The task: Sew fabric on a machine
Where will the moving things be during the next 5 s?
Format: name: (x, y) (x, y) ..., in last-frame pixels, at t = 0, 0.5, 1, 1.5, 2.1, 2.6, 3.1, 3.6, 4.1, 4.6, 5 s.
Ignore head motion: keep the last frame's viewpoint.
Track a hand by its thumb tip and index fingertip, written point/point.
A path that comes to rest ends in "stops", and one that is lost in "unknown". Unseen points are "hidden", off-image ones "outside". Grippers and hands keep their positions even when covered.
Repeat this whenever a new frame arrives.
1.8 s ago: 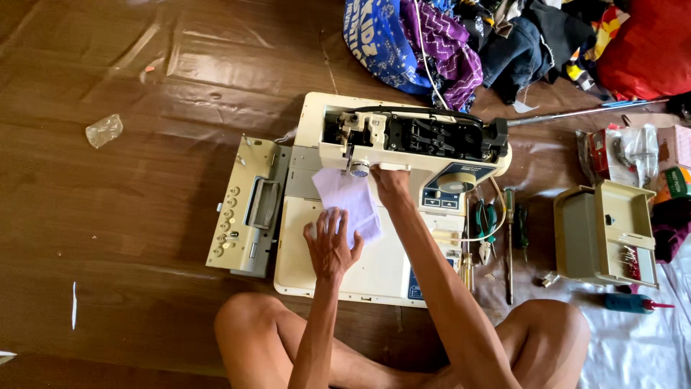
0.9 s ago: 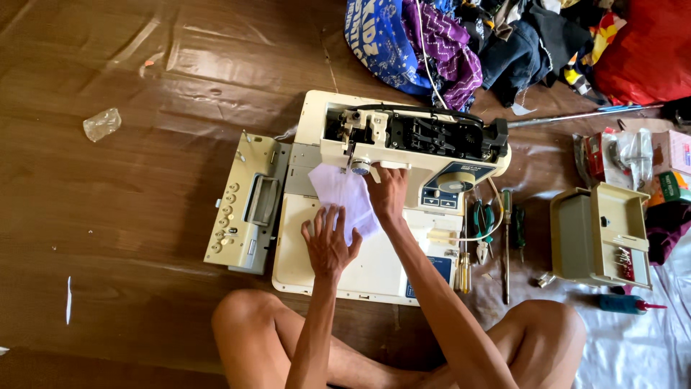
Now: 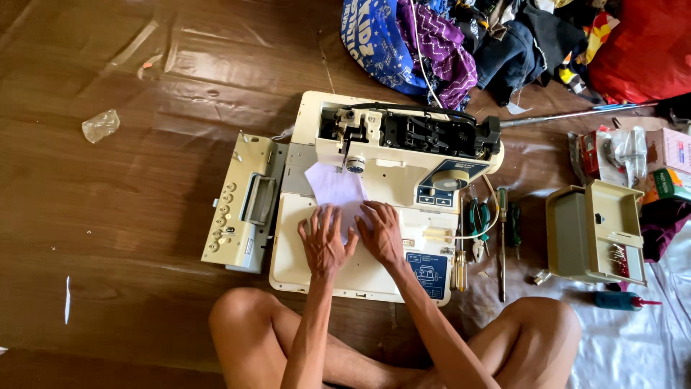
right hand: (357, 217)/(360, 207) (359, 218)/(357, 211) (386, 173)/(388, 170) (379, 162)/(389, 170) (382, 181)/(391, 176) (432, 177)/(471, 175) (438, 177)/(468, 181) (438, 177)/(467, 181) (374, 178)/(384, 174) (359, 170)/(373, 164) (355, 172)/(368, 167)

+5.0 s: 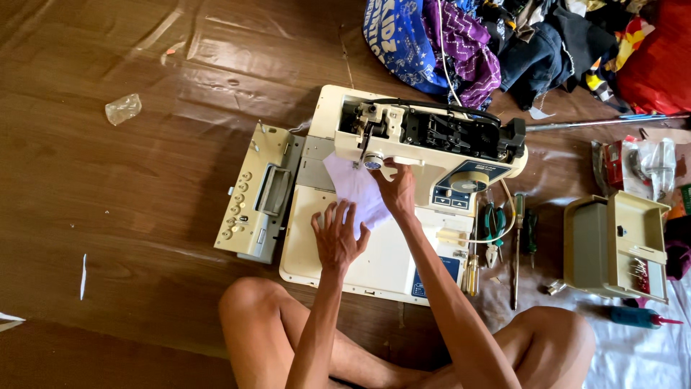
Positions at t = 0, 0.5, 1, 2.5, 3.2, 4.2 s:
right hand: (372, 169)/(385, 164) (403, 159)/(404, 168) (399, 162)/(406, 166) (396, 162)/(407, 165) (385, 185)/(392, 180) (403, 203)/(408, 195)

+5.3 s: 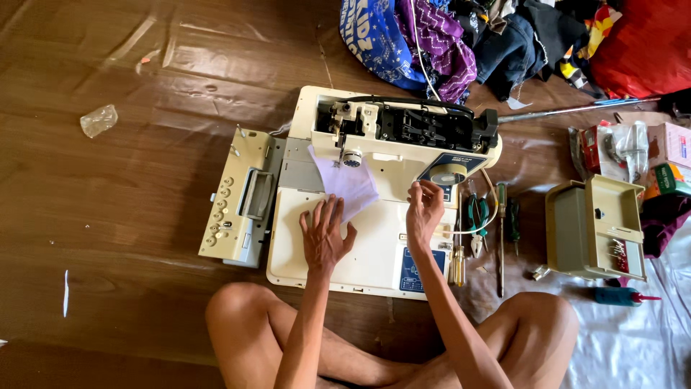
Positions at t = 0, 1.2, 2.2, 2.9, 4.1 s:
right hand: (416, 180)/(422, 181) (422, 175)/(467, 181) (440, 166)/(469, 171) (438, 166)/(467, 171) (431, 179)/(460, 189)

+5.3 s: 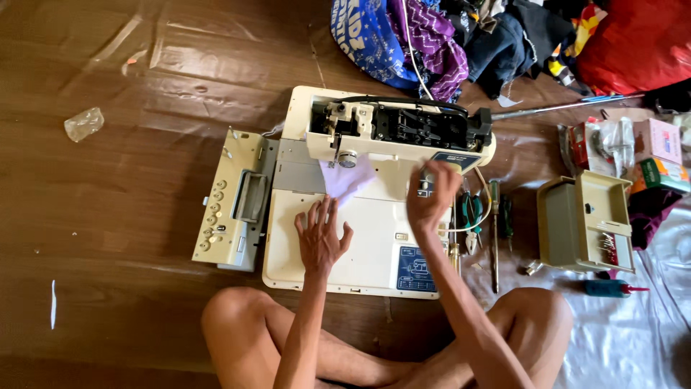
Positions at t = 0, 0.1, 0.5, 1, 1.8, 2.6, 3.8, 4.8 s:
right hand: (417, 167)/(423, 159) (454, 149)/(462, 139) (444, 127)/(481, 106) (448, 132)/(491, 110) (446, 131)/(488, 113) (438, 127)/(498, 104) (453, 133)/(497, 101) (450, 131)/(495, 101)

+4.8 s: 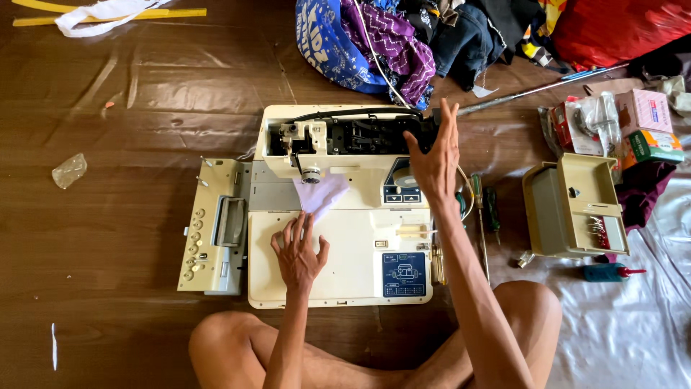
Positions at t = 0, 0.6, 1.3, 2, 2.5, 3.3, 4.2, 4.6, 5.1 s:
pale lilac fabric scrap: (320, 192) (319, 194) (313, 194) (318, 193) (317, 192) (315, 201) stops
left hand: (320, 238)/(313, 217) (319, 238)/(312, 218) (322, 238)/(311, 211) (322, 239)/(314, 213) (322, 238)/(313, 214) (324, 240)/(316, 229) stops
right hand: (405, 134)/(443, 99) (415, 139)/(440, 100) (338, 162)/(332, 164) (385, 214)/(396, 192) (382, 212)/(394, 195) (344, 161)/(348, 156) (323, 182)/(331, 174) (328, 218)/(332, 208) (330, 214)/(331, 211)

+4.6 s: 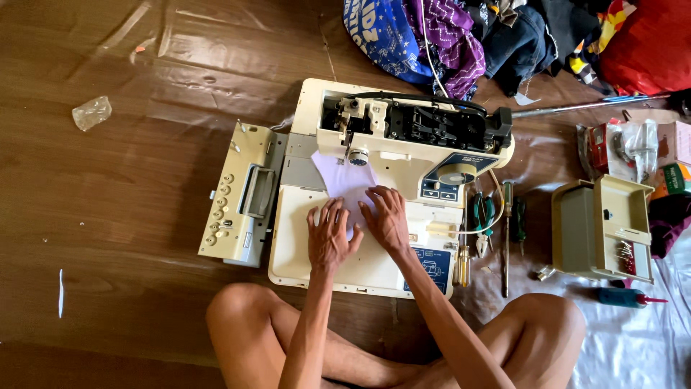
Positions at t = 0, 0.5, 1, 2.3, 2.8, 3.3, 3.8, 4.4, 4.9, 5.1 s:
right hand: (361, 203)/(366, 194) (364, 200)/(365, 196) (404, 201)/(415, 186) (444, 170)/(476, 173) stops

